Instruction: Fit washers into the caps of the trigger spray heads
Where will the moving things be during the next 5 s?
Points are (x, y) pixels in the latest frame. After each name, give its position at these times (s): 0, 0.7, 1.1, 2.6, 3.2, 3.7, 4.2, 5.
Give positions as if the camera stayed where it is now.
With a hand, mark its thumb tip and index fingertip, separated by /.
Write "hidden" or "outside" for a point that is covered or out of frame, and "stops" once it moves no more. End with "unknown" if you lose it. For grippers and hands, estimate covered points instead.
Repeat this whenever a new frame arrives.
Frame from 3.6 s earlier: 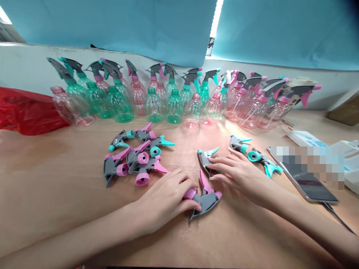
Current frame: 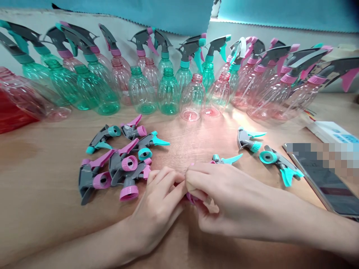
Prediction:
pink and grey spray head: (192, 197) (192, 174) (193, 174) (193, 185) (189, 179) (192, 184) stops
white washer: hidden hidden hidden (195, 187) (192, 184) (190, 180) (196, 182) (196, 188)
left hand: (189, 191)/(189, 201) (185, 188)/(189, 198) (189, 189)/(190, 196) (186, 191)/(200, 174) (181, 189)/(188, 192) (186, 191)/(195, 176) (189, 193)/(195, 184) (186, 192)/(196, 177)
right hand: (207, 204)/(209, 208) (207, 204)/(200, 217) (206, 200)/(201, 214) (214, 186)/(210, 201) (183, 193)/(192, 191) (205, 175)/(212, 189) (184, 192)/(190, 181) (208, 189)/(202, 181)

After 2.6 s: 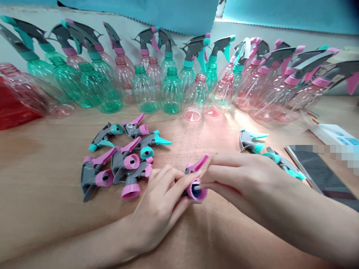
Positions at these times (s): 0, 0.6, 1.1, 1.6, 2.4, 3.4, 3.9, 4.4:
white washer: (197, 187) (195, 183) (193, 180) (199, 181) (198, 188) (197, 189) (195, 186) (197, 190)
left hand: (188, 190)/(202, 174) (183, 188)/(190, 192) (188, 190)/(198, 175) (191, 192)/(197, 184) (188, 191)/(198, 176) (188, 191)/(198, 181) (188, 191)/(199, 177) (185, 192)/(198, 183)
right hand: (216, 187)/(212, 201) (186, 192)/(194, 191) (208, 175)/(214, 189) (188, 191)/(192, 181) (210, 189)/(204, 181) (209, 186)/(194, 165) (210, 188)/(196, 165) (206, 189)/(195, 179)

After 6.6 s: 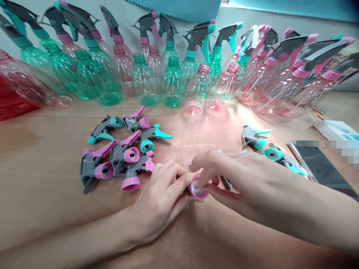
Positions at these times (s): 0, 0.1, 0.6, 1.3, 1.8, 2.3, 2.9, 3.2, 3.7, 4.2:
pink and grey spray head: (196, 186) (195, 185) (189, 173) (129, 144) (126, 134) stops
teal and grey spray head: (227, 178) (227, 178) (227, 178) (227, 178) (241, 169) (213, 169) (215, 175) (212, 168) (211, 167) (208, 161)
white washer: hidden hidden hidden hidden hidden hidden (215, 176) (215, 168) hidden hidden
left hand: (192, 190)/(202, 180) (189, 186)/(198, 183) (187, 185)/(196, 164) (143, 157)/(149, 139) (245, 187)/(250, 168) (218, 175)/(214, 176) (209, 179)/(221, 181) (209, 176)/(213, 182) (205, 171)/(214, 175) (206, 170)/(208, 178)

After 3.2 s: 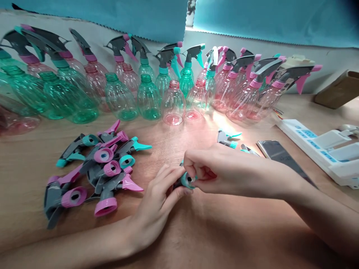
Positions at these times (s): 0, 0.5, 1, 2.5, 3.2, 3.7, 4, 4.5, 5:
teal and grey spray head: (186, 179) (185, 179) (182, 173) (185, 176) (186, 176) (185, 173) (185, 174) (186, 174) (186, 177)
white washer: (189, 179) hidden hidden (193, 179) (199, 183) (201, 189) (203, 175) (189, 177) (190, 179)
left hand: (187, 186)/(190, 192) (183, 183)/(191, 186) (183, 182)/(185, 189) (188, 187)/(194, 173) (190, 186)/(194, 177) (189, 184)/(192, 171) (189, 185)/(191, 174) stops
right hand: (201, 182)/(203, 179) (195, 187)/(196, 180) (196, 186)/(195, 186) (203, 178)/(195, 176) (215, 176)/(211, 172) (195, 192)/(199, 186) (204, 179)/(206, 176) (201, 170)/(197, 175) (201, 179)/(190, 168)

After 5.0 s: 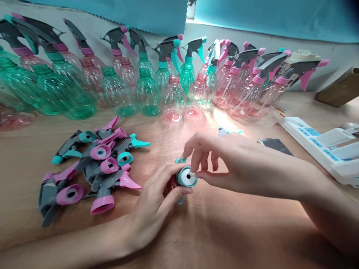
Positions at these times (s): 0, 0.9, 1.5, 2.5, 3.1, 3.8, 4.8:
teal and grey spray head: (185, 175) (183, 174) (186, 177) (161, 174) (112, 156) (117, 150) (117, 150)
teal and grey spray head: (226, 132) (226, 132) (226, 132) (226, 132) (226, 132) (226, 132) (227, 140)
white washer: (188, 177) (186, 178) (190, 181) (165, 188) (116, 161) (116, 152) (116, 152)
left hand: (189, 185)/(192, 173) (187, 184)/(191, 172) (190, 187)/(193, 176) (153, 191)/(171, 174) (103, 169)/(127, 153) (112, 161)/(130, 142) (220, 142)/(220, 146)
right hand: (200, 177)/(189, 166) (196, 182)/(175, 151) (199, 186)/(178, 157) (191, 171)/(180, 150) (184, 180)/(179, 161) (205, 180)/(196, 161) (263, 148)/(250, 141)

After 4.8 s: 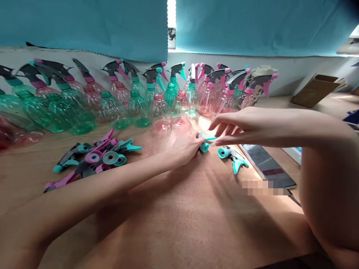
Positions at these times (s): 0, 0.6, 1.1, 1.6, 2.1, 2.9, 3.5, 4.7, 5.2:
teal and grey spray head: (204, 143) (187, 159) (161, 167) (163, 180) (159, 181) (163, 181) stops
left hand: (200, 146)/(202, 149) (190, 170)/(190, 163) (161, 177)/(169, 166) (163, 193)/(173, 179) (163, 191)/(172, 181) (167, 191)/(172, 192) (164, 186)/(175, 180) (165, 190)/(176, 187) (164, 188)/(172, 189)
right hand: (216, 145)/(214, 141) (204, 154)/(201, 146) (182, 161)/(187, 164) (172, 176)/(174, 176) (173, 185)/(174, 186) (176, 196)/(172, 190) (173, 183)/(173, 179) (174, 190)/(172, 184) (174, 189)/(172, 183)

